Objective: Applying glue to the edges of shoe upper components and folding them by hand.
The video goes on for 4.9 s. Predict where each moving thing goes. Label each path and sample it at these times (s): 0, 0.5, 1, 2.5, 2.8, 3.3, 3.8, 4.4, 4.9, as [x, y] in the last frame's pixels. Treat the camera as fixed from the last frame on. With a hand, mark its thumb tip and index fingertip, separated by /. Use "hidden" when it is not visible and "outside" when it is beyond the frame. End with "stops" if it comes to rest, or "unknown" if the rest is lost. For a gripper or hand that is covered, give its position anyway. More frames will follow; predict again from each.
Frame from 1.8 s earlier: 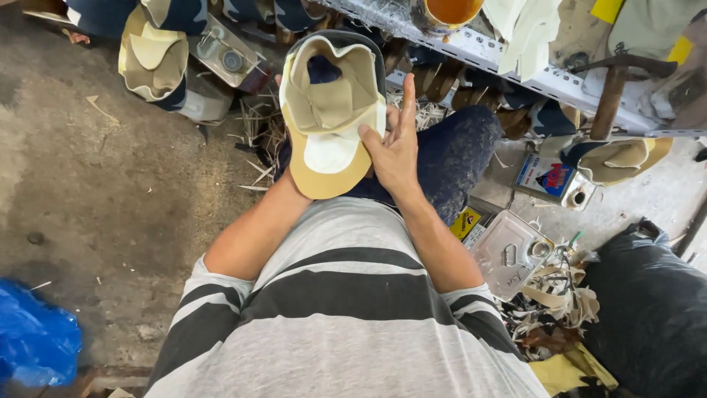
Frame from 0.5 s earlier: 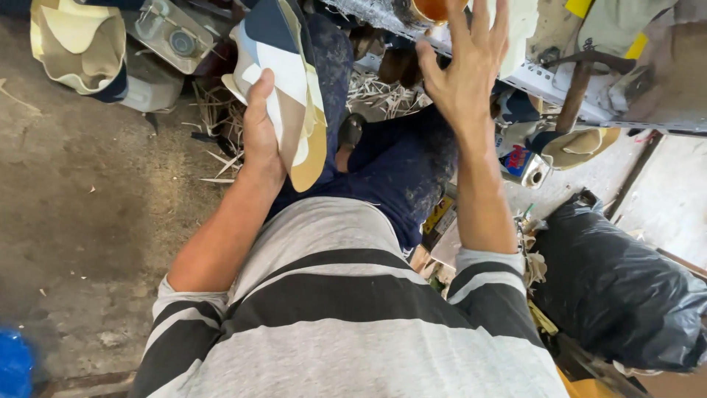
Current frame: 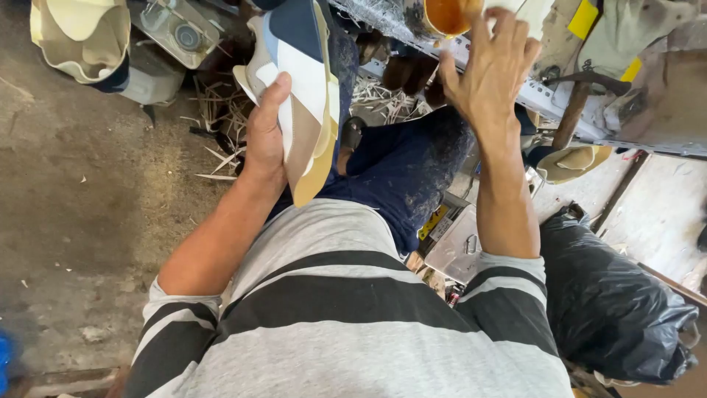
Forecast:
navy, white and tan shoe upper: [296, 94] [332, 119] [327, 126] [268, 82] [260, 79] [263, 74] [280, 79] [344, 106] [321, 103]
left hand: [284, 80]/[304, 74] [319, 112]/[336, 103] [313, 113]/[342, 90] [240, 100]/[235, 48] [256, 102]/[230, 52] [254, 74]/[273, 51] [277, 78]/[297, 57] [338, 103]/[353, 80] [304, 90]/[349, 59]
right hand: [444, 42]/[470, 17] [375, 148]/[373, 115] [365, 171]/[360, 142] [336, 173]/[364, 102] [337, 179]/[366, 107] [381, 127]/[446, 82] [426, 34]/outside [393, 170]/[385, 147] [369, 195]/[364, 172]

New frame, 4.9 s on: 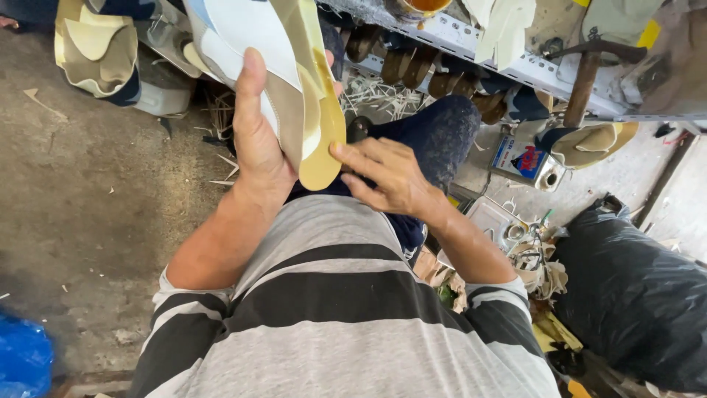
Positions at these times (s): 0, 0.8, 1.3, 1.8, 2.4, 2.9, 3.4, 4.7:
navy, white and tan shoe upper: [278, 77] [231, 32] [234, 33] [266, 90] [198, 155] [361, 120] [342, 145] [289, 105]
left hand: [251, 61]/[307, 35] [217, 45]/[240, 3] [198, 44]/outside [225, 132]/[280, 33] [283, 143]/[297, 68] [323, 179]/[329, 127] [336, 150]/[338, 122] [290, 119]/[278, 79]
right hand: [346, 175]/[336, 149] [400, 29]/outside [426, 61]/[435, 49] [354, 211]/[364, 178] [425, 182]/[409, 116] [403, 145]/[469, 92] [391, 140]/[462, 98] [443, 53]/[456, 21]

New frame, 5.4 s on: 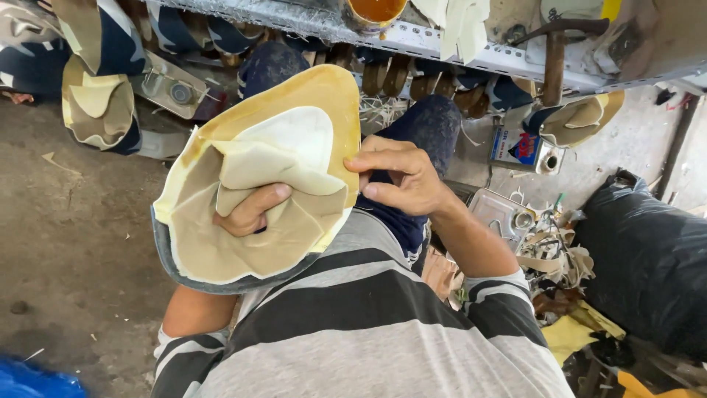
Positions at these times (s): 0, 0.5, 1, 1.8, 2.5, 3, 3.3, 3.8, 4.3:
navy, white and tan shoe upper: [263, 179] [255, 154] [235, 147] [251, 121] [250, 126] [254, 132] [249, 127] [247, 111] [244, 118]
left hand: [280, 174]/[283, 137] [268, 169]/[259, 122] [271, 160]/[248, 116] [260, 130]/[237, 97] [248, 124]/[256, 97] [243, 127]/[247, 106] [238, 122]/[233, 96] [240, 108]/[237, 85] [241, 111]/[241, 85]
right hand: [361, 190]/[347, 165] [349, 190]/[336, 155] [335, 183]/[324, 171] [339, 168]/[329, 144] [288, 118]/[292, 54] [358, 46]/outside [371, 8]/outside [287, 124]/[277, 99] [282, 127]/[261, 86]

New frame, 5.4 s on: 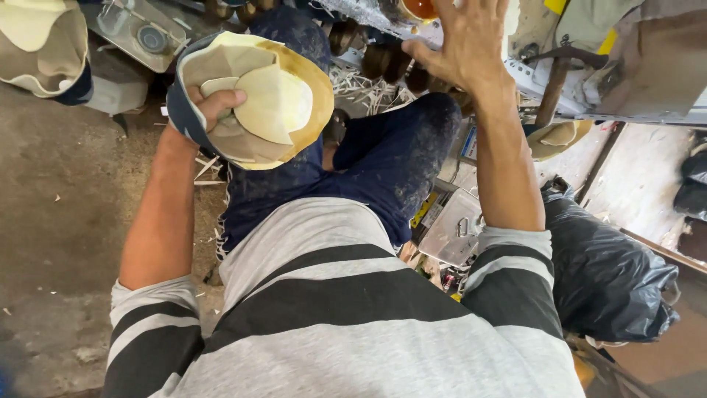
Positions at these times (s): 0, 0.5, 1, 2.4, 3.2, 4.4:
navy, white and tan shoe upper: [252, 99] [246, 79] [233, 71] [263, 101] [262, 106] [265, 86]
left hand: [241, 93]/[235, 58] [238, 72]/[227, 32] [229, 63]/[233, 34] [247, 106]/[242, 87] [245, 114]/[243, 93] [251, 83]/[256, 54]
right hand: [405, 38]/outside [420, 55]/[438, 43] [308, 115]/[289, 72] unknown

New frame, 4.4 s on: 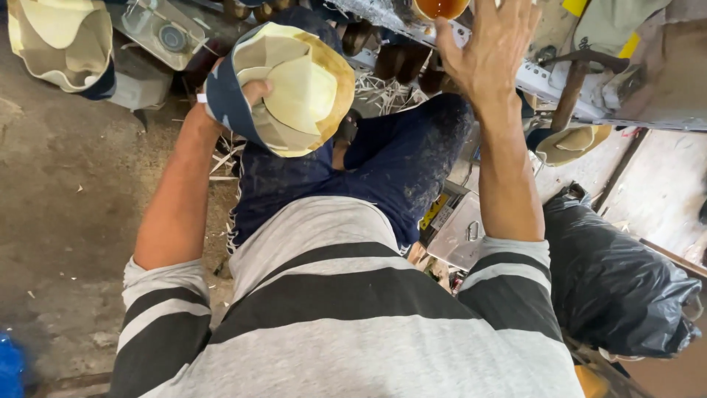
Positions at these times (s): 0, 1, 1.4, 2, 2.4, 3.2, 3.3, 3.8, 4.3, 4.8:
navy, white and tan shoe upper: [281, 88] [287, 103] [287, 95] [294, 94] [291, 97] [294, 97] [298, 97] [294, 99] [287, 98] [283, 101]
left hand: [267, 86]/[272, 58] [274, 87]/[283, 73] [272, 87]/[281, 62] [278, 86]/[280, 56] [280, 87]/[279, 58] [285, 84]/[288, 58] [288, 98]/[285, 56] [271, 113]/[271, 64] [283, 111]/[282, 73] [284, 107]/[283, 79]
right hand: [441, 25]/outside [323, 150]/[306, 121] [352, 146]/[341, 114] [432, 31]/outside [316, 120]/[310, 75] [339, 160]/[329, 136] [380, 123]/[366, 77] [420, 17]/outside [307, 120]/[299, 76] [285, 136]/[273, 86]

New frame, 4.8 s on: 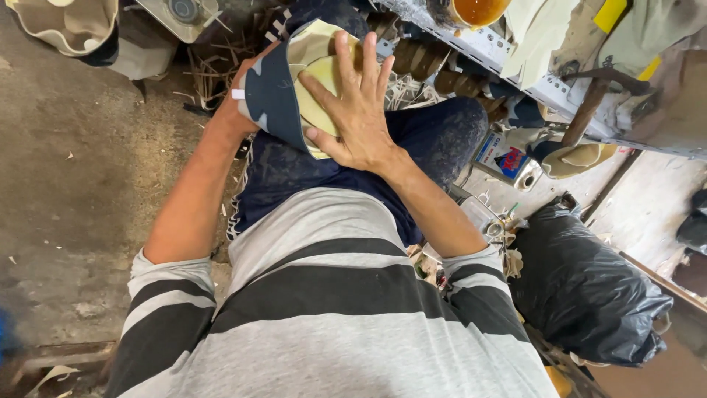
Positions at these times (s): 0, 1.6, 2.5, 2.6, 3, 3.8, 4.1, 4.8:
left hand: [301, 95]/[303, 65] [299, 77]/[302, 59] [295, 72]/[300, 51] [295, 74]/[300, 52] [296, 81]/[302, 56] [293, 79]/[301, 56] [281, 79]/[282, 48] [268, 88]/[266, 56]

